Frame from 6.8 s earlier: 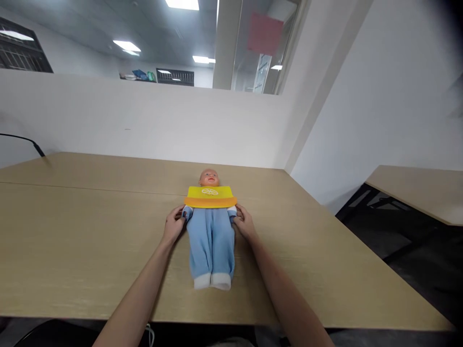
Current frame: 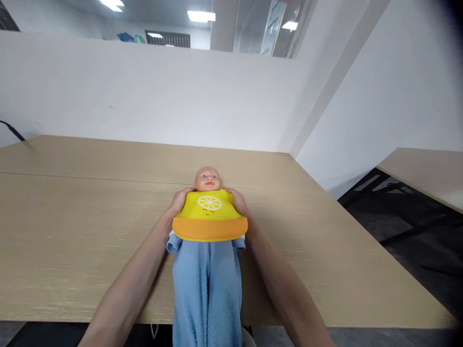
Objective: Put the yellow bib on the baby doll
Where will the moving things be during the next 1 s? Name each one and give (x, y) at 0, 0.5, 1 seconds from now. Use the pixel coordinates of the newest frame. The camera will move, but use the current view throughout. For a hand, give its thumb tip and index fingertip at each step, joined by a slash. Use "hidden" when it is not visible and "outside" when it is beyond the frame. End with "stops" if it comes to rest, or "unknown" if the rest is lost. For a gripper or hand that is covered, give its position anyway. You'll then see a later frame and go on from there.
baby doll in blue outfit: (208, 253) (210, 277) (210, 275)
yellow bib with orange pocket: (210, 215) (211, 239) (213, 246)
left hand: (195, 188)/(197, 191) (194, 206)/(197, 206) (192, 213)/(197, 203)

